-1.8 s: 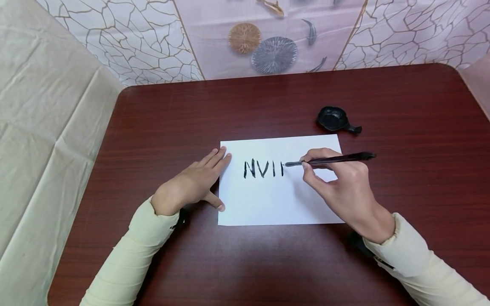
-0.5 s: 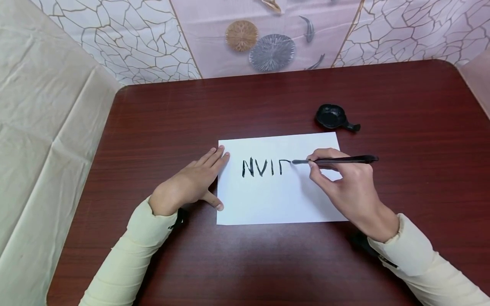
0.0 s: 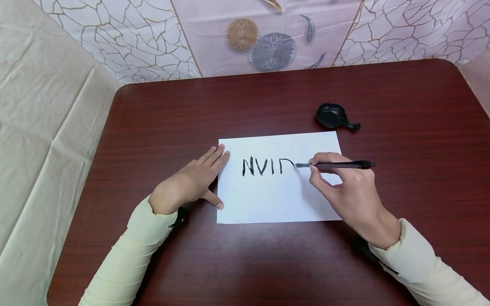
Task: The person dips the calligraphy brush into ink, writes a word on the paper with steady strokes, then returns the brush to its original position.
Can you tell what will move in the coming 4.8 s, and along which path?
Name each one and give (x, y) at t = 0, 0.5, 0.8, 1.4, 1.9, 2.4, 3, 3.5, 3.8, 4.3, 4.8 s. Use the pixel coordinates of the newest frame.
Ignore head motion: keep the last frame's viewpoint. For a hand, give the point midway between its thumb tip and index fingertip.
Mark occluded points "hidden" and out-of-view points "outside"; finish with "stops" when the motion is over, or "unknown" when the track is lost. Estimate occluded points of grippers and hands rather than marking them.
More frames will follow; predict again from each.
dark calligraphy brush: (335, 165) (326, 169) (322, 169) (337, 151) (350, 147) (356, 146) (362, 148) (359, 151) (356, 154) (356, 157) (370, 148)
right hand: (317, 165) (311, 170) (305, 171) (312, 155) (321, 150) (327, 149) (334, 147) (332, 151) (331, 154) (331, 162) (340, 155)

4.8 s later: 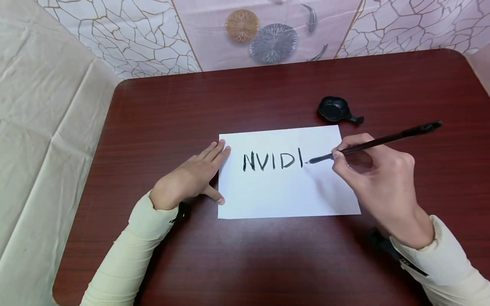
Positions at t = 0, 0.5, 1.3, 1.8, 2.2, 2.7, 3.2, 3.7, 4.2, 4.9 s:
dark calligraphy brush: (374, 143) (374, 135) (370, 136) (368, 139) (365, 150) (373, 140) (373, 138) (375, 143) (375, 146) (402, 127)
right hand: (342, 150) (346, 142) (345, 141) (344, 145) (340, 156) (345, 144) (345, 140) (349, 148) (352, 152) (359, 136)

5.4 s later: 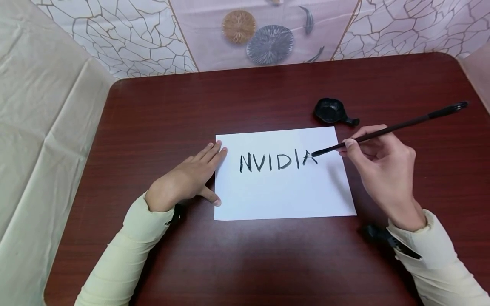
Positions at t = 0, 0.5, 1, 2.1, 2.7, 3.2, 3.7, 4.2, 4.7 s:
dark calligraphy brush: (389, 129) (385, 131) (387, 131) (414, 125) (430, 130) (429, 136) (426, 100) (411, 69) (374, 87)
right hand: (352, 139) (351, 140) (355, 140) (381, 123) (398, 119) (390, 119) (393, 100) (389, 86) (368, 93)

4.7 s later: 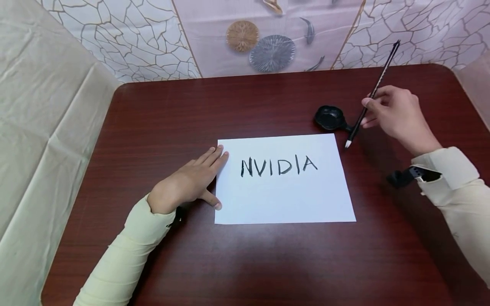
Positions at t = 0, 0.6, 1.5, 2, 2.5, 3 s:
dark calligraphy brush: (372, 95) (360, 104) (353, 105) (351, 101) (348, 105) (343, 106)
right hand: (367, 101) (358, 105) (355, 106) (352, 104) (351, 108) (346, 107)

